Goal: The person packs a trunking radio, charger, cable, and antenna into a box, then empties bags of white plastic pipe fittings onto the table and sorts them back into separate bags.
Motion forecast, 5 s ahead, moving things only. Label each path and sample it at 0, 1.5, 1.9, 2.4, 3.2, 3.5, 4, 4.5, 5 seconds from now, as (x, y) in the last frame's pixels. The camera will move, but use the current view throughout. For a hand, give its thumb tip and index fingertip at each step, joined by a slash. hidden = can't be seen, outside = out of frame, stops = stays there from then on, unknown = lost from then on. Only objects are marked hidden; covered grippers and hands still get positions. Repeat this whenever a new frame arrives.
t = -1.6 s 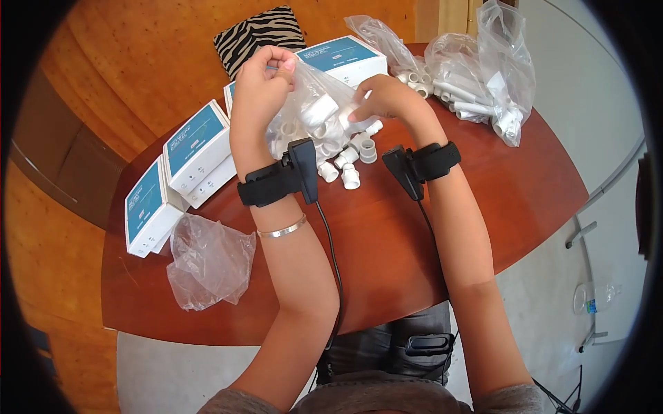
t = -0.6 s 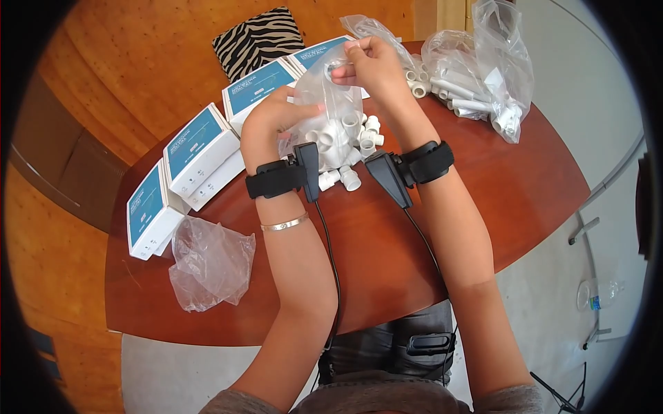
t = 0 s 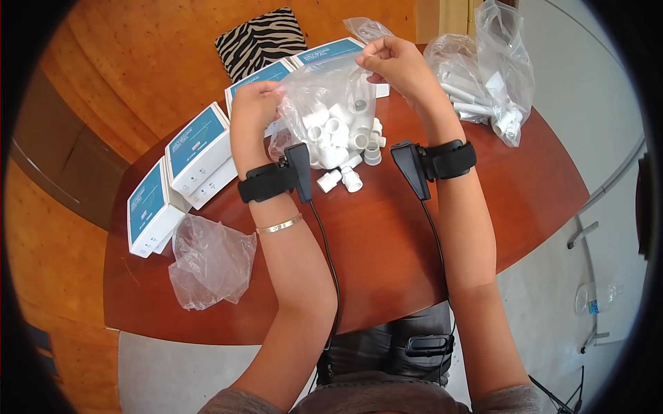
clear plastic bag of white pipe fittings: (326, 109) (309, 94) (304, 92) (306, 89) (301, 86) (296, 81) (297, 76) (210, 173) (260, 276)
left hand: (282, 93)/(280, 88) (234, 51)/(245, 37) (212, 54)/(222, 40) (208, 52)/(215, 37) (187, 57)/(192, 43) (180, 58)/(181, 43) (161, 57)/(160, 41) (253, 181)/(178, 73) (189, 313)/(183, 306)
right hand: (356, 61)/(363, 60) (365, 99)/(359, 104) (350, 91)/(355, 92) (358, 70)/(351, 77) (346, 56)/(335, 51) (344, 48)/(329, 37) (338, 31)/(333, 27) (234, 137)/(246, 116) (358, 90)/(353, 70)

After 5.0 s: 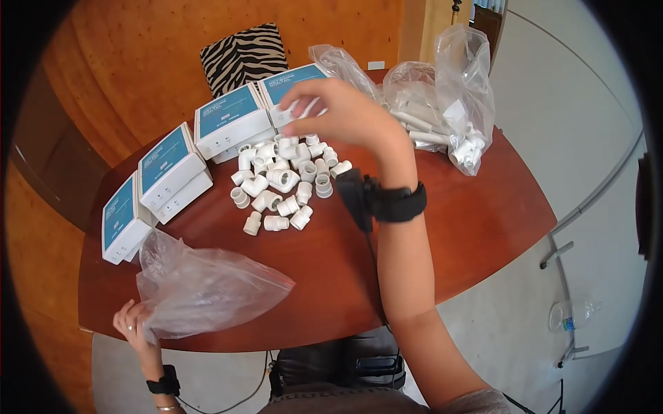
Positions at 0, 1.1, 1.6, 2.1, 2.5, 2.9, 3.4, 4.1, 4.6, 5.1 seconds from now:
clear plastic bag of white pipe fittings: (212, 290) (144, 282) (131, 272) (129, 291) stops
clear plastic bag of white threaded fittings: (347, 72) (346, 81) (355, 81) (354, 118) (276, 138) (210, 144) (210, 178) (220, 169) (220, 186) (209, 181)
left hand: (150, 318)/(146, 311) (151, 325)/(157, 327) (136, 302)/(140, 296) (319, 284)/(290, 216) (319, 248)/(297, 190) (217, 211)/(240, 201) (204, 216)/(230, 205) (216, 206)/(241, 206) (215, 211)/(217, 216) (171, 186)/(157, 197)
right hand: (286, 133)/(288, 111) (350, 116)/(357, 110) (373, 83)/(375, 88) (380, 117)/(382, 126) (233, 186)/(239, 179) (201, 212)/(190, 194) (268, 224)/(236, 192) (280, 215)/(268, 185) (263, 192)/(266, 188) (265, 186)/(272, 189)

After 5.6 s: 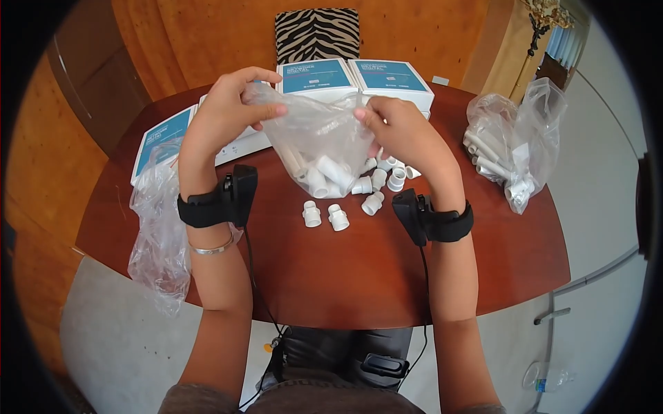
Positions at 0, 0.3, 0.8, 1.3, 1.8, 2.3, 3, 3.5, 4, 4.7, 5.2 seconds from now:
clear plastic bag of white threaded fittings: (319, 140) (314, 116) (339, 107) (347, 86) (349, 52) (154, 136) (145, 249) (188, 231) (180, 239) stops
labelled clear plastic bag of white tee fittings: (535, 145) (535, 145) (535, 145) (535, 145) (535, 145) (535, 145) (535, 145) (535, 145) (559, 163) (549, 145) (526, 135)
left hand: (286, 100)/(278, 86) (275, 50)/(274, 57) (321, 69)/(318, 48) (326, 116)/(321, 110) (292, 91)/(269, 70) (219, 184)/(185, 131) (129, 259)/(91, 271) (192, 249)/(177, 219) (177, 252)/(150, 213) (166, 264)/(135, 228) (362, 263)/(351, 179)
right hand: (358, 111)/(369, 134) (350, 81)/(359, 99) (356, 116)/(351, 105) (364, 86)/(358, 81) (381, 59)/(373, 65) (229, 285)/(162, 179) (252, 252)/(229, 222) (362, 125)/(366, 93) (547, 155)/(576, 174) (563, 149)/(567, 152) (591, 109)/(581, 95)

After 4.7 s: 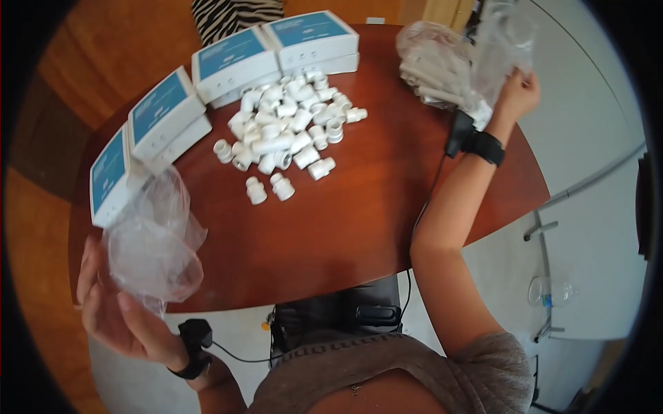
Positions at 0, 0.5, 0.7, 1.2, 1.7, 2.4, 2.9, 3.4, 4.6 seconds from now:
labelled clear plastic bag of white tee fittings: (497, 64) (462, 55) (401, 62) (287, 116) (291, 117) (280, 85) (281, 57) (289, 68) (235, 55)
left hand: (125, 295)/(90, 276) (295, 235)/(259, 153) (317, 182)/(223, 95) (300, 177)/(314, 170) (229, 149)/(284, 131) (229, 71)/(216, 68) (207, 28)/(229, 18) (288, 83)/outside (218, 9)/outside
right hand: (515, 66)/(519, 69) (537, 17)/(521, 3) (500, 1)/outside (289, 56)/(294, 36) (362, 171)/(335, 123) (331, 55)/(349, 53) (333, 49)/(344, 8) (335, 19)/(335, 21) (285, 102)/(291, 86)

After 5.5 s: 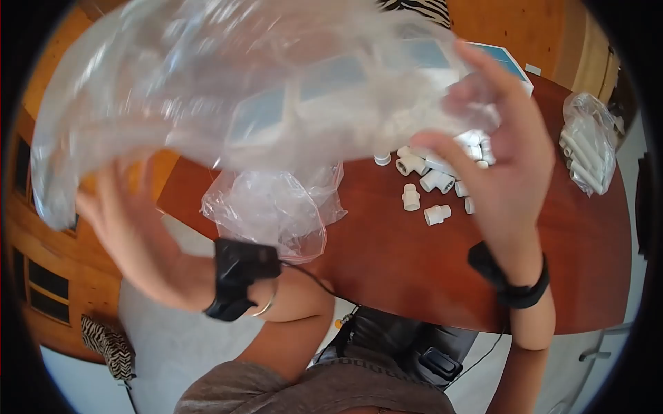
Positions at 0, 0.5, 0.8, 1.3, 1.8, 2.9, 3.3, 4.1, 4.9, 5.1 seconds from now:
labelled clear plastic bag of white tee fittings: (238, 88) (244, 198) (277, 202) (280, 202) (276, 208) (258, 214) stops
clear plastic bag of short white pipes: (588, 143) (588, 143) (588, 143) (588, 143) (584, 142) (593, 197) (592, 193) (566, 157) (573, 148) (569, 178)
left hand: (102, 175)/(87, 162) (134, 224)/(120, 215) (231, 209)/(225, 176) (258, 218)/(248, 182) (247, 219)/(242, 193) (571, 225)/(580, 145) (572, 180)/(578, 157) (564, 112)/(558, 115) (553, 85)/(554, 96) (568, 133)/(558, 140)
right hand: (423, 139)/(452, 53) (337, 243)/(309, 206) (332, 261)/(312, 230) (592, 138)/(622, 137) (593, 162)/(607, 171) (609, 214)/(610, 208) (618, 199)/(618, 190) (601, 147)/(581, 162) (604, 168)/(590, 155) (605, 179)/(588, 169)

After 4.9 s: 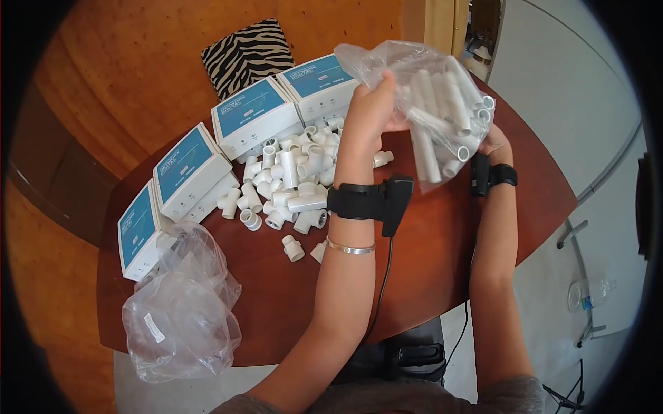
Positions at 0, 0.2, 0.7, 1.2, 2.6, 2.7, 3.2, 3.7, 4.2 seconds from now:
clear plastic bag of short white pipes: (433, 112) (441, 141) (428, 157) (420, 164) (346, 117) (338, 117) (270, 149) (258, 171) (269, 155)
left hand: (383, 69)/(390, 78) (418, 105)/(413, 114) (384, 143)/(375, 155) (389, 95)/(354, 74) (299, 58)/(303, 60) (290, 60)/(295, 62) (224, 101)/(233, 110) (198, 125)/(208, 142) (238, 143)/(242, 120)
right hand: (475, 108)/(456, 105) (479, 118)/(458, 119) (460, 127)/(456, 133) (443, 139)/(452, 141) (362, 111)/(358, 109) (355, 112)/(353, 110) (271, 151)/(296, 153) (269, 215)/(272, 174) (285, 130)/(297, 152)

